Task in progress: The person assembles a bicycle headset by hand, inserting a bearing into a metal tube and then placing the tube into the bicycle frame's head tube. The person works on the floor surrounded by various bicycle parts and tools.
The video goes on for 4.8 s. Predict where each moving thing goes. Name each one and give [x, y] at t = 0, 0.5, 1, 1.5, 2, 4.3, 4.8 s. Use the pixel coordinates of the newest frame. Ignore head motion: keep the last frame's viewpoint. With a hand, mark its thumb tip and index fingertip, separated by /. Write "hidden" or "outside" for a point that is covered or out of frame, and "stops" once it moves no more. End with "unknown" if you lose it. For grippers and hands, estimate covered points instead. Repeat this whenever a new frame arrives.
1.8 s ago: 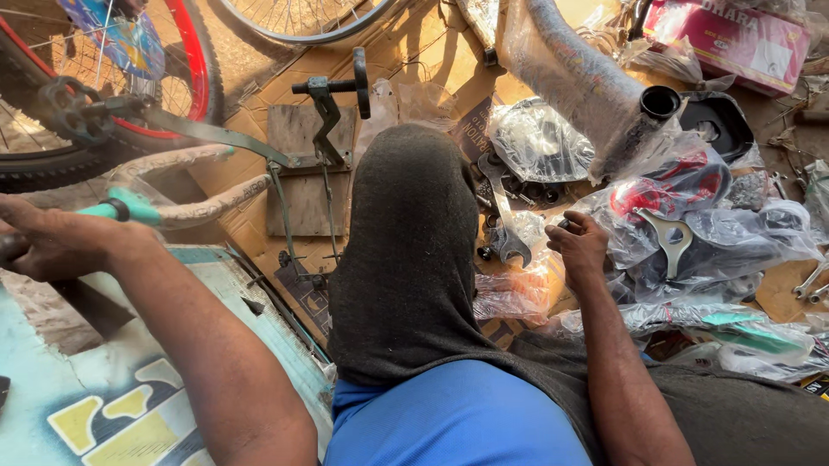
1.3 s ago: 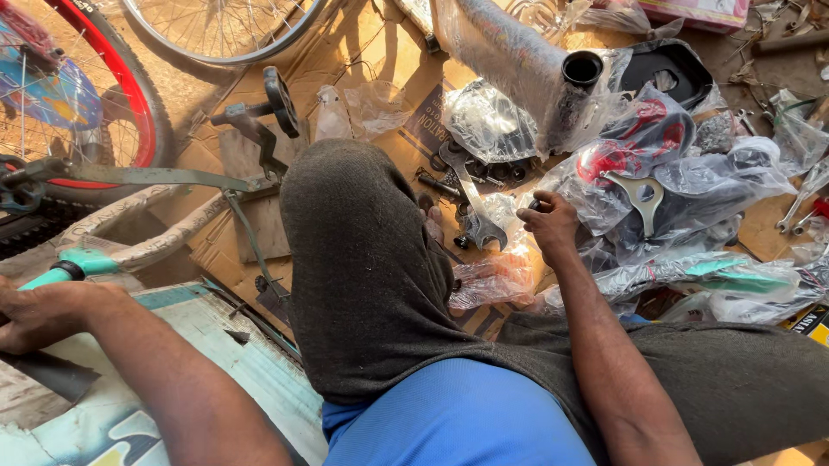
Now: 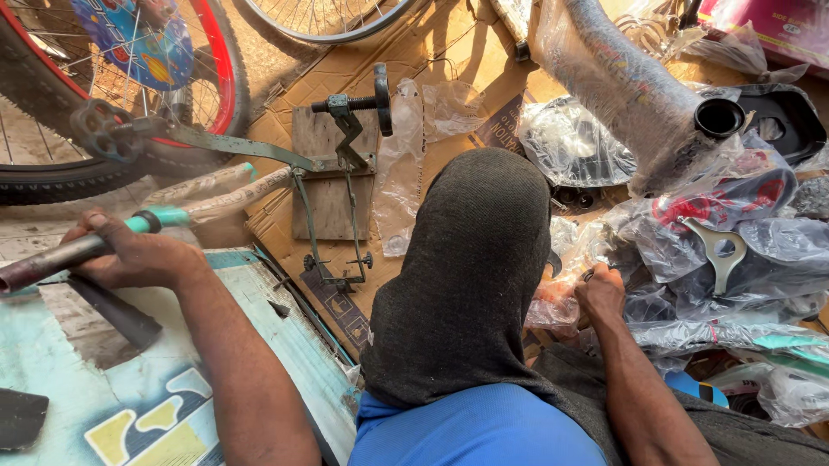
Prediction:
teal bicycle fork with wrapped legs: [171, 216] [152, 234] [179, 252] [251, 292] [277, 281] [304, 267] [304, 267]
red bicycle fork with wrapped legs: hidden hidden hidden hidden hidden outside [569, 188]
small black metal ring: [589, 274] [579, 259] [491, 209] [433, 189] hidden hidden [450, 205]
left hand: [85, 218]/[79, 228] [88, 243]/[84, 253] [142, 262]/[155, 270] [249, 318]/[258, 321] [278, 311]/[307, 302] outside [628, 218]/[630, 206]
right hand: [582, 285]/[593, 271] [572, 264]/[581, 255] [484, 218]/[492, 199] [434, 200]/[432, 175] [437, 198]/[431, 182] outside [604, 312]/[605, 274]

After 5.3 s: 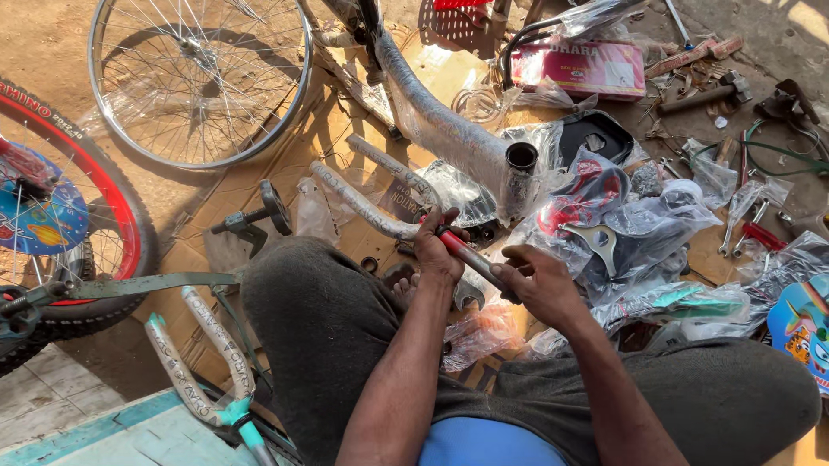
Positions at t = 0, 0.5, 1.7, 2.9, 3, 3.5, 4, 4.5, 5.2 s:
left hand: [433, 210]/[447, 212] [470, 241]/[486, 253] [492, 247]/[489, 250] stops
right hand: [498, 267]/[496, 264] [518, 262]/[510, 262] [511, 263]/[506, 268] [509, 254]/[511, 254] [502, 260]/[501, 255] [504, 260]/[506, 250] [511, 253]/[509, 255] [501, 264]/[506, 256] [515, 253]/[508, 260]

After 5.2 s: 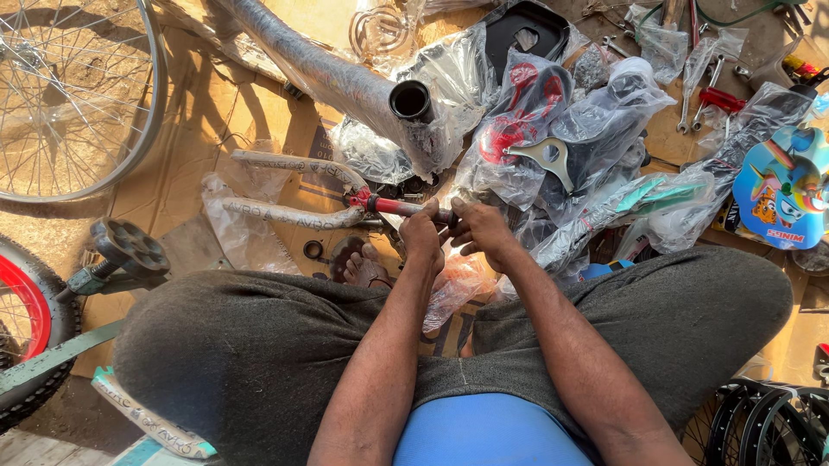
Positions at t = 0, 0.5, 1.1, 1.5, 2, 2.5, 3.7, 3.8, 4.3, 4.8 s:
right hand: [457, 207]/[453, 215] [450, 221]/[451, 204] [459, 203]/[457, 204] [452, 211]/[451, 214] [449, 213]/[450, 202] [450, 212]/[447, 217] [448, 215]/[446, 210] [449, 222]/[453, 199] [456, 206]/[454, 209] [449, 222]/[457, 211]

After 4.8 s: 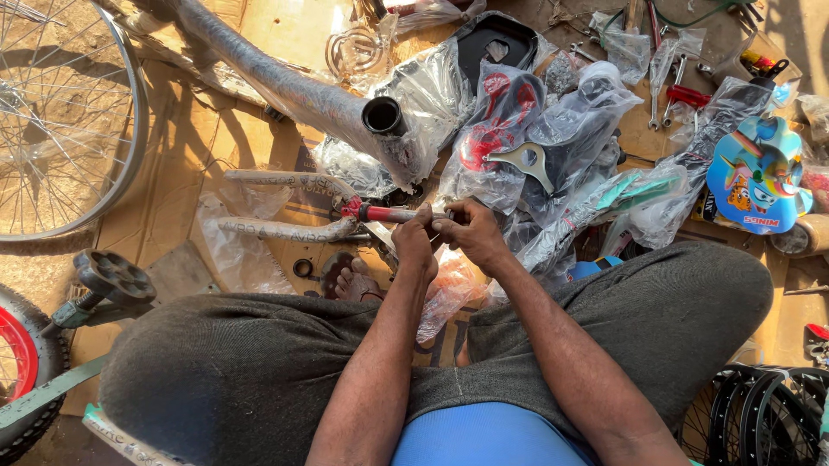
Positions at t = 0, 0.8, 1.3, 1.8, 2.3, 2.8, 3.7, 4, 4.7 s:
red bicycle fork with wrapped legs: [345, 210] [361, 197] [386, 191] [368, 197] [366, 201] [367, 201] [369, 201] [372, 201] [362, 200]
dark round headset cup: [438, 221] hidden hidden hidden hidden hidden [476, 225] [475, 222] [472, 216]
left hand: [423, 203]/[426, 209] [432, 200]/[442, 209] [442, 197]/[457, 206] [436, 202]/[447, 213] [450, 207]/[454, 214] [451, 208]/[453, 216] [454, 207]/[458, 214] [452, 204]/[461, 215] [441, 197]/[474, 193]
right hand: [436, 224]/[445, 212] [465, 206]/[464, 216] [471, 217]/[472, 198] [464, 215]/[465, 217] [475, 212]/[472, 215] [478, 210]/[471, 220] [486, 204]/[473, 218] [481, 211]/[471, 214] [462, 234]/[468, 198]

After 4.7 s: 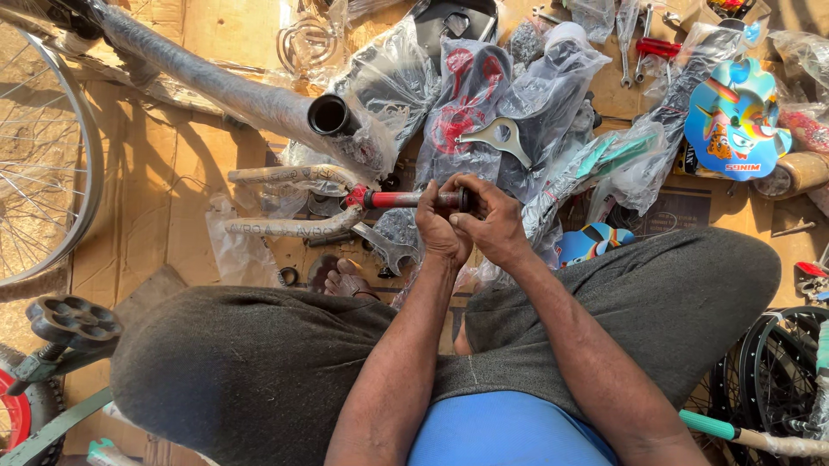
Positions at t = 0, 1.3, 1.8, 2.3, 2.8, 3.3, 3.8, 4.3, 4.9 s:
right hand: [455, 219]/[456, 181] [491, 197]/[474, 163] [478, 200]/[484, 166] [489, 195]/[469, 161] [491, 192]/[471, 156] [491, 197]/[468, 161] [486, 198]/[471, 158] [458, 208]/[463, 168] [488, 183]/[507, 154]

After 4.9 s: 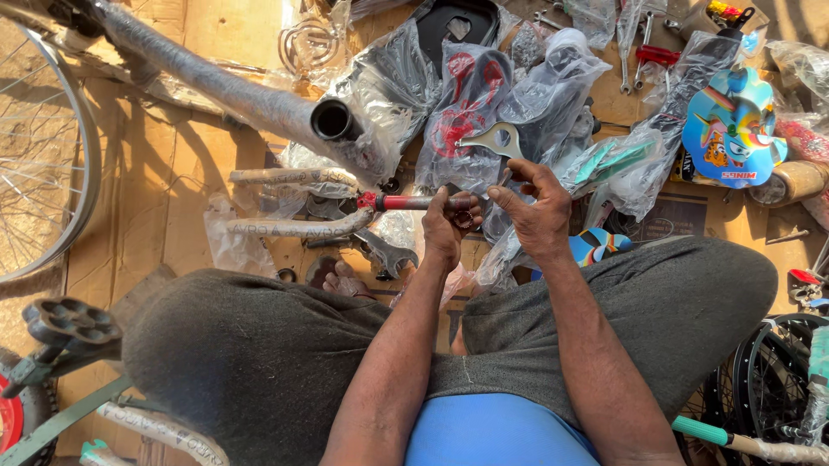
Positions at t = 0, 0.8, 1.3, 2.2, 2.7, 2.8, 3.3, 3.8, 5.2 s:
red bicycle fork with wrapped legs: [358, 202] [377, 176] stops
dark round headset cup: [464, 217] [477, 213] [500, 185] [539, 189] [519, 178] [518, 179] [482, 162] [477, 166] [481, 170]
ball bearing ring: hidden [482, 217] [498, 211] [538, 197] [508, 197] [507, 198] [500, 200] [515, 210] hidden
left hand: [439, 189]/[465, 193] [461, 180]/[487, 192] [482, 181]/[500, 188] [532, 180]/[546, 187] [519, 174]/[531, 163] [522, 172]/[530, 165] [455, 155]/[480, 164] [448, 159]/[473, 165] [452, 162]/[482, 174]
right hand: [489, 193]/[508, 165] [492, 197]/[510, 167] [495, 202]/[511, 157] [538, 170]/[513, 168] [534, 166]/[515, 172] [533, 166]/[514, 172] [534, 162]/[496, 164] [537, 177]/[513, 182] [483, 207]/[486, 198]

